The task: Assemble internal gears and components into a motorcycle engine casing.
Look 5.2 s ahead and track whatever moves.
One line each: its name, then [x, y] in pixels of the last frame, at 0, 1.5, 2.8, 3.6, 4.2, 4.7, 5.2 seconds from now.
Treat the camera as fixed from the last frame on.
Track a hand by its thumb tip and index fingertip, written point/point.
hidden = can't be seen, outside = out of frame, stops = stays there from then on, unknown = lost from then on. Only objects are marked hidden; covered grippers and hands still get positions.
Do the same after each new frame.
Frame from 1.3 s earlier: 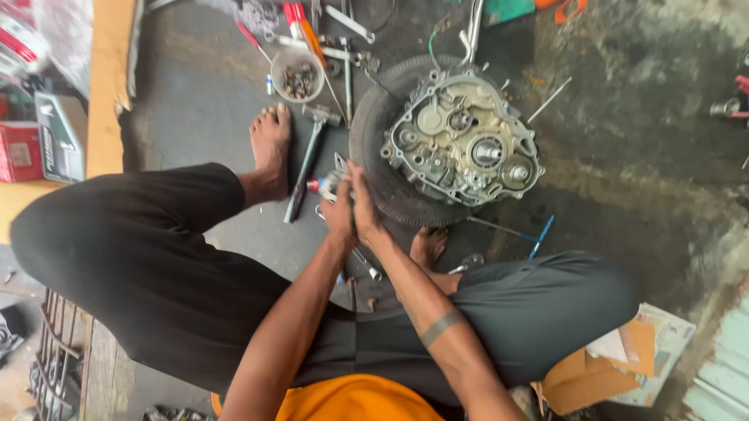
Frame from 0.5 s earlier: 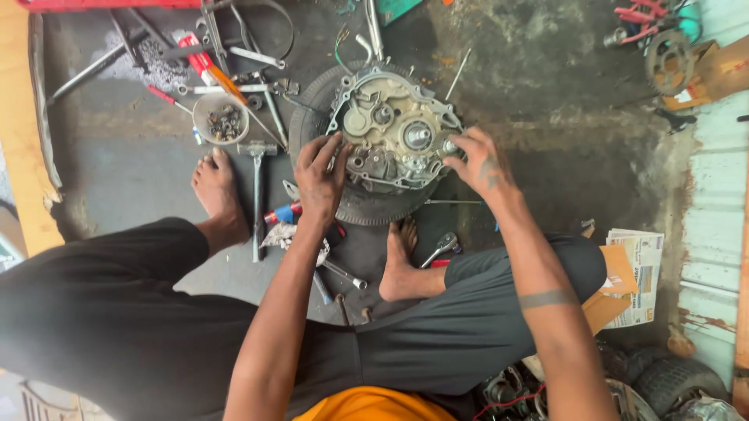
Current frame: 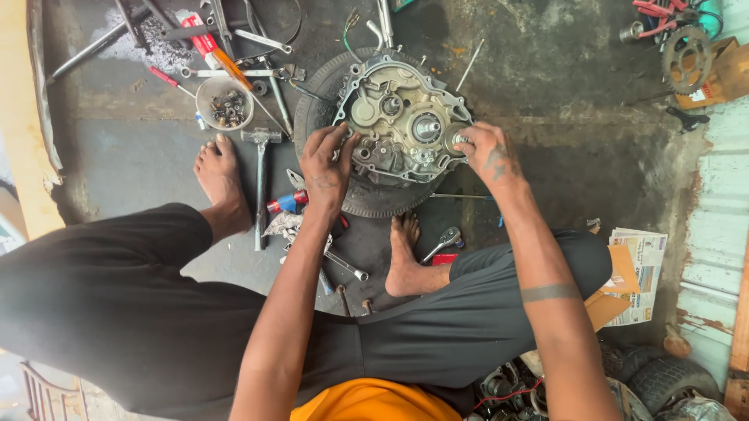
left hand: [355, 137]/[345, 126] [235, 217]/[216, 203] outside outside outside outside outside
right hand: [457, 147]/[459, 132] [299, 239]/[313, 220] outside outside outside outside outside

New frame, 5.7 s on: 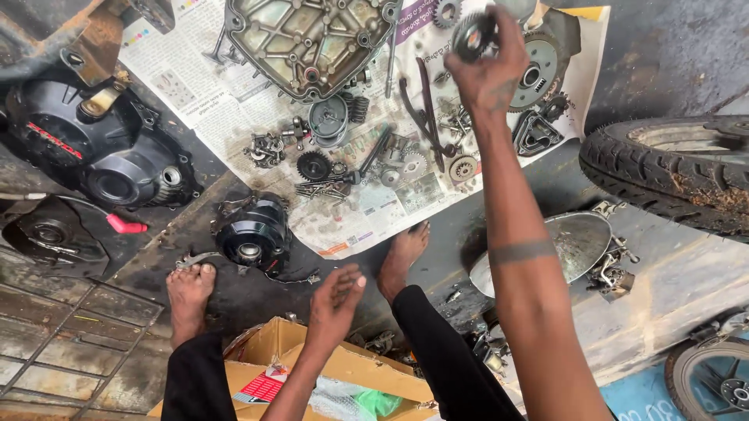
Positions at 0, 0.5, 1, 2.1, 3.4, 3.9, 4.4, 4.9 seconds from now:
large silver gear: [474, 37] [326, 282] [334, 291] [338, 295] [305, 290] [249, 303] [263, 304] [267, 303]
small thick steel gear: [446, 12] [446, 12] [395, 136] [352, 314] [311, 304] [246, 321] [261, 322] [263, 322]
round grey metal cup-shaped rotor: [329, 119] [329, 119] [329, 119] [329, 119] [329, 119] [329, 119] [320, 117] [349, 145]
left hand: [363, 283]/[355, 269] [312, 257]/[338, 258] [313, 263]/[350, 267] [349, 289]/[358, 280] [321, 286]/[326, 272] [257, 296]/[263, 277] [271, 296]/[279, 280] [275, 296]/[282, 281]
right hand: [453, 52]/[488, 9] [431, 66]/[451, 22] [383, 147]/[403, 117] [346, 322]/[364, 283] [327, 190]/[328, 177] [302, 179]/[311, 172] [322, 122]/[340, 122] [354, 154]/[361, 147]

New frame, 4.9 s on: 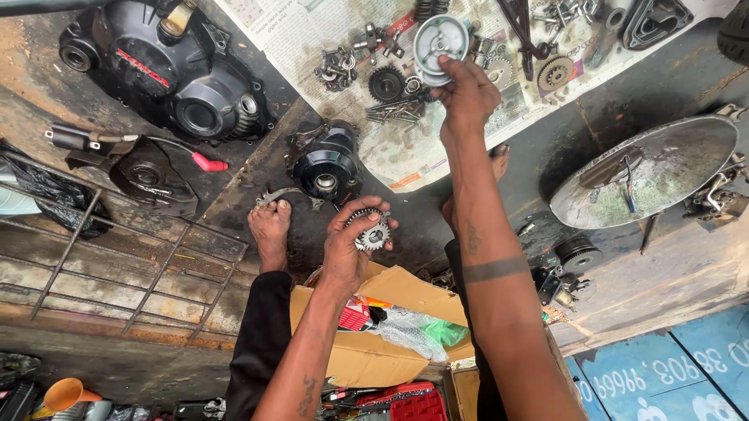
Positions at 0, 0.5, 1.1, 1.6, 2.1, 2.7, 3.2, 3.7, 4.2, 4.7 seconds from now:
large silver gear: [366, 223] [352, 226] [348, 227] [337, 244] [247, 417] outside outside outside outside outside
small thick steel gear: [373, 236] [364, 226] [361, 225] [350, 241] [254, 414] outside outside outside outside outside
round grey metal cup-shaped rotor: [441, 47] [328, 11] [331, 14] [338, 35] outside stops
left hand: [374, 216]/[378, 202] [349, 203]/[365, 197] [349, 210]/[361, 196] [337, 226]/[350, 211] [234, 406]/[240, 380] outside outside outside outside outside
right hand: [442, 60]/[447, 54] [332, 8]/[350, 17] [323, 19]/[352, 22] [324, 42]/[348, 27] [261, 304]/[281, 277] outside outside outside outside outside

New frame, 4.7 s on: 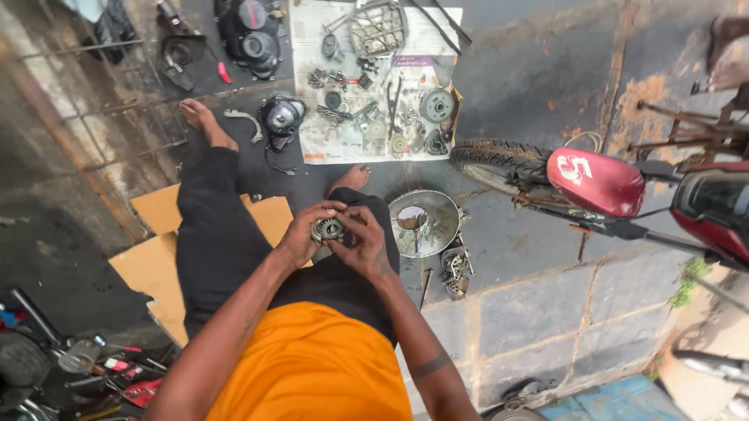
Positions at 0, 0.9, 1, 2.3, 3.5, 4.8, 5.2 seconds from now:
large silver gear: [324, 229] outside outside hidden outside hidden [51, 332]
small thick steel gear: [331, 229] outside outside hidden outside hidden [15, 329]
left hand: [329, 210]/[343, 207] outside outside outside outside outside [68, 337]/[70, 339]
right hand: [329, 244]/[336, 213] outside outside outside outside outside [18, 325]/[29, 322]

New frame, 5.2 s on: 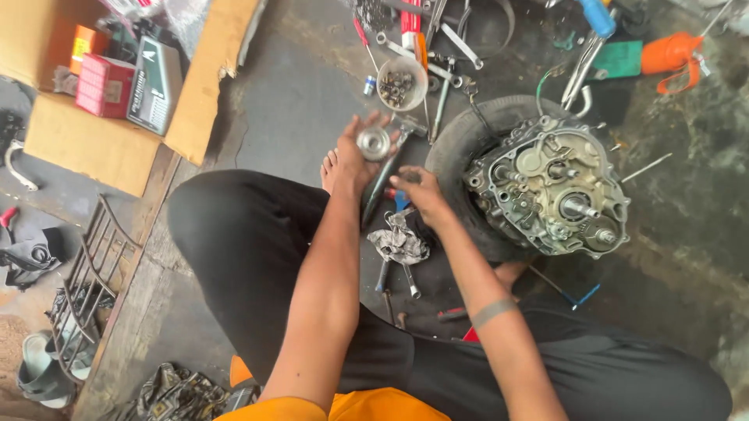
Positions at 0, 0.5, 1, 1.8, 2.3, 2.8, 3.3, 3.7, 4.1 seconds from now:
large silver gear: [373, 143] [427, 98] [466, 99] [497, 108] [447, 108] [454, 128] [492, 189] [493, 198] [486, 175]
small thick steel gear: [410, 179] hidden hidden hidden hidden hidden hidden [511, 201] [532, 190]
left hand: [357, 119]/[379, 114] [433, 91]/[425, 70] [489, 104]/[473, 75] [515, 112]/[520, 93] [404, 38]/[474, 63] [437, 66]/[480, 91] [503, 142]/[515, 167] [509, 152]/[513, 170] [495, 144]/[499, 152]
right hand: [392, 181]/[398, 172] [369, 148]/[377, 126] [372, 153]/[377, 125] [482, 197]/[486, 190] [377, 123]/[385, 110] [435, 179]/[450, 150] [500, 216]/[522, 177] [502, 220]/[521, 181] [522, 215]/[549, 174]

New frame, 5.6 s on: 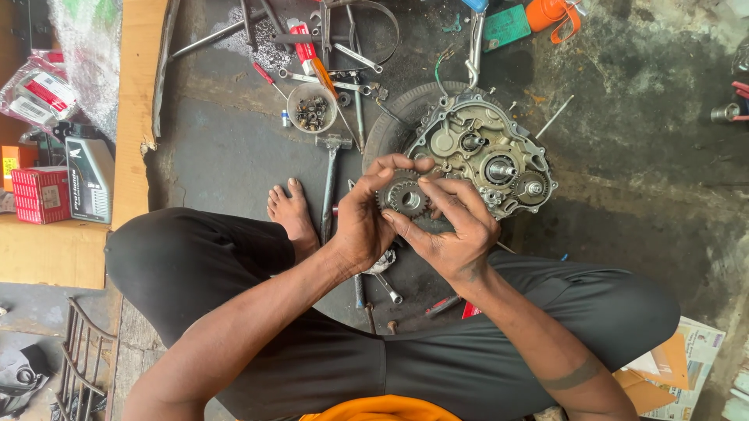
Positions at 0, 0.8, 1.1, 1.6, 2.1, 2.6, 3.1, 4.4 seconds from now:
large silver gear: [400, 194] [283, 125] [31, 52] [273, 168] [282, 156] [268, 154] stops
small thick steel gear: [408, 200] [285, 120] [36, 42] [275, 166] [283, 154] [270, 152] stops
left hand: [385, 171]/[407, 164] [272, 100]/[272, 90] outside/[7, 14] [270, 153]/[266, 147] [286, 156]/[278, 144] [270, 151]/[258, 143] [260, 98]/[264, 63] [503, 181]/[500, 167]
right hand: [390, 219]/[422, 180] [383, 186]/[394, 155] [332, 169]/[335, 160] [310, 117]/[306, 114] [316, 125]/[318, 124] [306, 129]/[305, 122] [491, 201]/[487, 194] [513, 167]/[506, 162]

